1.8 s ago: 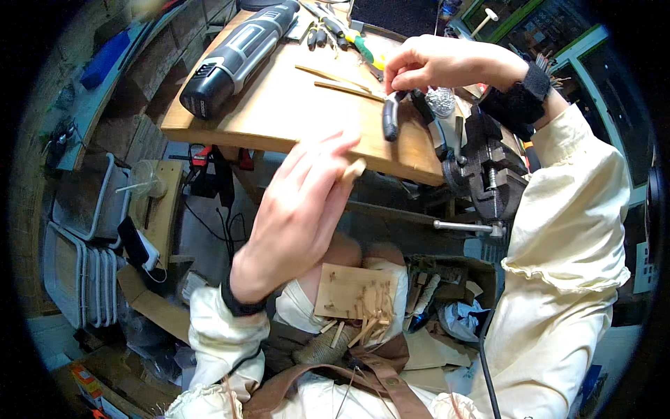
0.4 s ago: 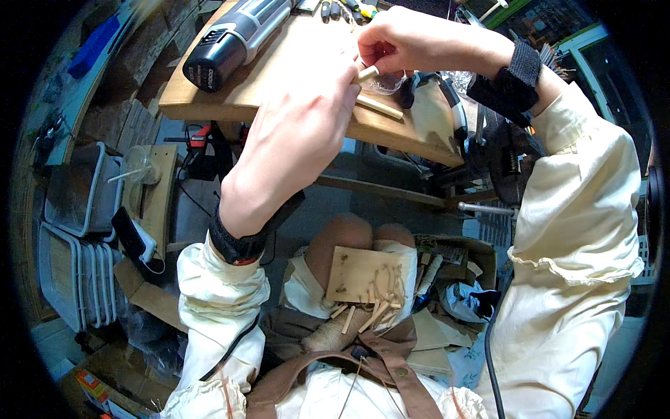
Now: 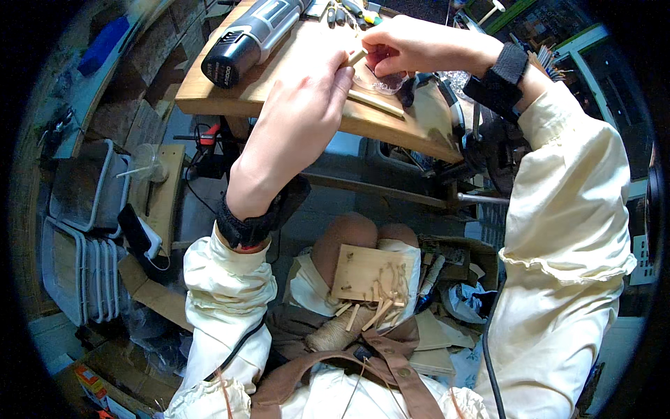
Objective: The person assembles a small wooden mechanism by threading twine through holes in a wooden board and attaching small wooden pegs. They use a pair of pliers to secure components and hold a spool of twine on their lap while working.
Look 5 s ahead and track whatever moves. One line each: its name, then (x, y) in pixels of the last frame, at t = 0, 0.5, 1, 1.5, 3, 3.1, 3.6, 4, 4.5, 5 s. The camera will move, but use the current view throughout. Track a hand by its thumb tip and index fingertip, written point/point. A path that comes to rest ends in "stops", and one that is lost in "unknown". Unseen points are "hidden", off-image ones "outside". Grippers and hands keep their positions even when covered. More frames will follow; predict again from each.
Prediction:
short wooden dowel peg: (355, 58) (338, 51) (360, 229) (367, 350) (342, 297) (343, 297) stops
tiny metal pin: hidden hidden hidden (409, 354) (356, 300) (356, 300) (358, 299) hidden hidden hidden
left hand: (349, 72)/(344, 65) (336, 62)/(334, 57) (317, 266)/(327, 242) (354, 354)/(362, 344) (344, 302)/(344, 296) stops
right hand: (373, 68)/(377, 60) (366, 54)/(367, 51) (469, 312)/(469, 302) (406, 353)/(411, 350) (358, 305)/(365, 304) (355, 304)/(365, 304) (358, 303)/(367, 304) (368, 309)/(369, 299) (373, 311)/(364, 301) (364, 306)/(367, 304)

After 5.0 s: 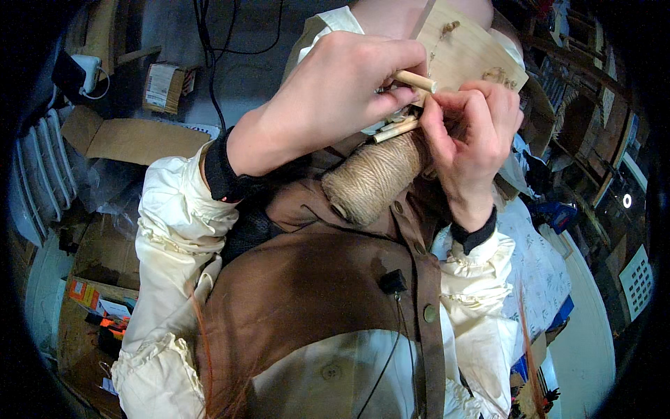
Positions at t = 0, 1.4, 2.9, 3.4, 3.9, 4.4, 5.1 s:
short wooden dowel peg: (415, 81) (410, 80) (405, 82) (402, 81) (393, 75) (397, 72) (381, 58)
left hand: (412, 93)/(414, 76) (407, 93)/(412, 74) (404, 93)/(423, 72) (403, 92)/(425, 65) (405, 93)/(434, 46) (407, 94)/(433, 45) (398, 83)/(410, 43)
right hand: (434, 105)/(447, 104) (454, 116)/(442, 96) (429, 92)/(443, 94) (427, 95)/(444, 97) (440, 117)/(439, 101) (424, 102)/(439, 99) (409, 84)/(423, 78)

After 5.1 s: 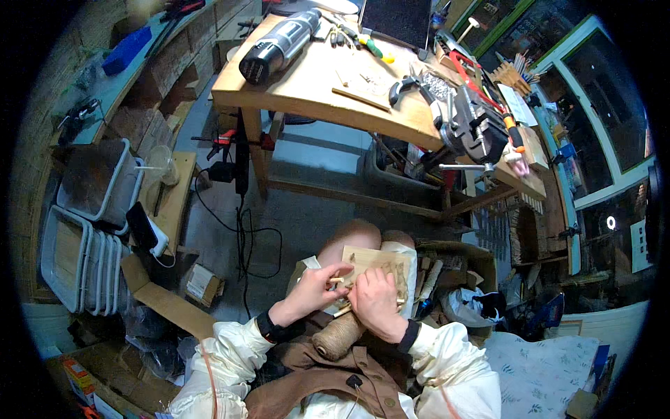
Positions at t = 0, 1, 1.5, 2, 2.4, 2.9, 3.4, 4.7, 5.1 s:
short wooden dowel peg: (336, 281) (323, 272) (334, 278) stops
left hand: (347, 292)/(350, 268) (329, 284)/(338, 263) (344, 293)/(349, 266) stops
right hand: (354, 291)/(360, 286) (341, 293)/(345, 285) (355, 290)/(361, 284) (359, 293)/(355, 284) (357, 290)/(361, 288) (357, 294)/(360, 290) (355, 289)/(359, 288) (361, 297)/(349, 293) (359, 293)/(353, 287)

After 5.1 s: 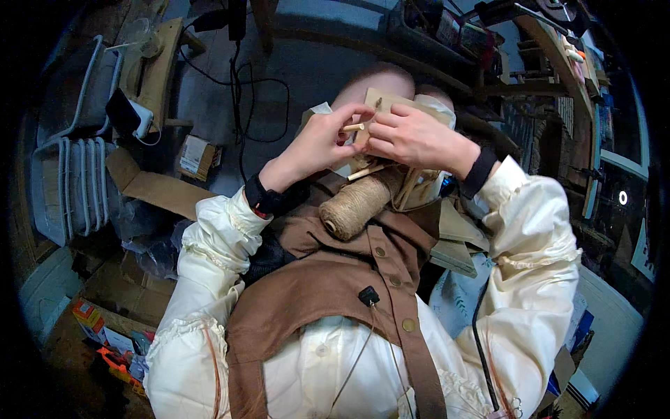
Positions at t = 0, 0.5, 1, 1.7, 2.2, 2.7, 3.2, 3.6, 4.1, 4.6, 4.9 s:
short wooden dowel peg: (352, 128) (351, 127) (349, 125) (341, 118) (337, 117) (337, 117) (355, 122) stops
wooden board with twine and pegs: (402, 115) (406, 130) (400, 130) (402, 131) (403, 128) (398, 128) (396, 131) (392, 129) (388, 127) (397, 128) (389, 127)
left hand: (362, 145)/(370, 111) (368, 151)/(363, 112) (355, 145)/(360, 110) (354, 143)/(352, 104) (358, 140)/(342, 99) (360, 140)/(342, 101) (372, 147)/(353, 104) stops
right hand: (384, 151)/(377, 142) (381, 108)/(388, 111) (378, 107)/(387, 108) (365, 103)/(372, 110) (362, 100)/(370, 102) (367, 100)/(372, 95) (386, 114)/(387, 105) (386, 111)/(392, 107) (382, 111)/(387, 106) (392, 118)/(378, 108) (382, 110)/(393, 116)

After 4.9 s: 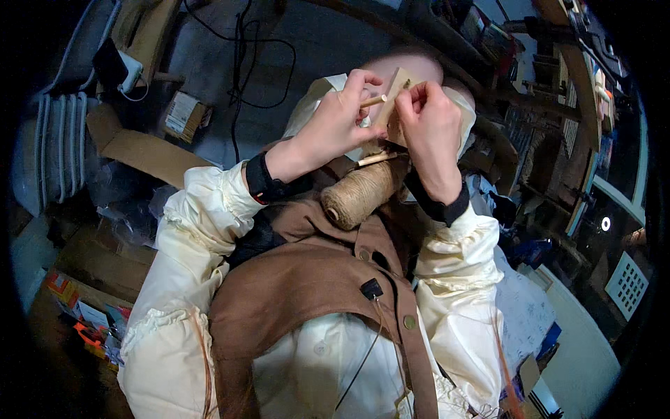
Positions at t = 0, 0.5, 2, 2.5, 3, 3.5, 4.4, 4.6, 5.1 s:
wooden board with twine and pegs: (408, 112) (422, 119) (419, 115) (423, 119) (422, 118) stops
left hand: (386, 130)/(378, 81) (374, 126)/(371, 80) (384, 133)/(376, 84) (372, 127)/(372, 86) (376, 126)/(373, 84) (385, 132)/(379, 86) (374, 129)/(377, 86) (375, 125)/(375, 84) (384, 132)/(377, 87)
right hand: (405, 92)/(414, 101) (394, 82)/(405, 93) (403, 86)/(412, 91) (404, 88)/(407, 99) (403, 86)/(407, 90) (399, 103)/(409, 91) (404, 89)/(406, 100) (401, 83)/(404, 94) (399, 97)/(408, 88)

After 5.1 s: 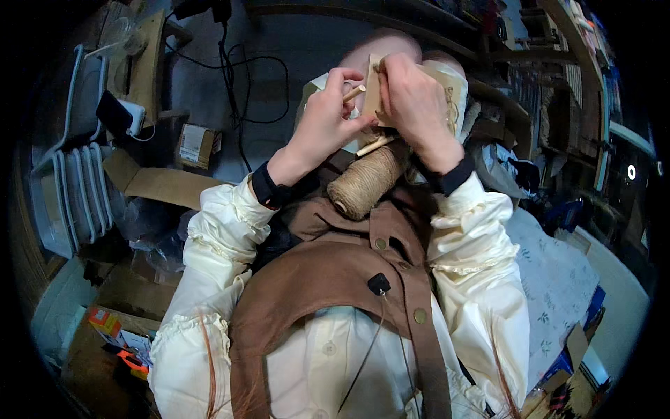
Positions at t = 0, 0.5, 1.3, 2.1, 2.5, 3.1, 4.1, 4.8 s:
right hand: (383, 82)/(389, 71) (388, 74)/(396, 83) (387, 73)/(394, 79) (390, 79)/(388, 67) (389, 80)/(384, 70) (387, 74)/(391, 73) stops

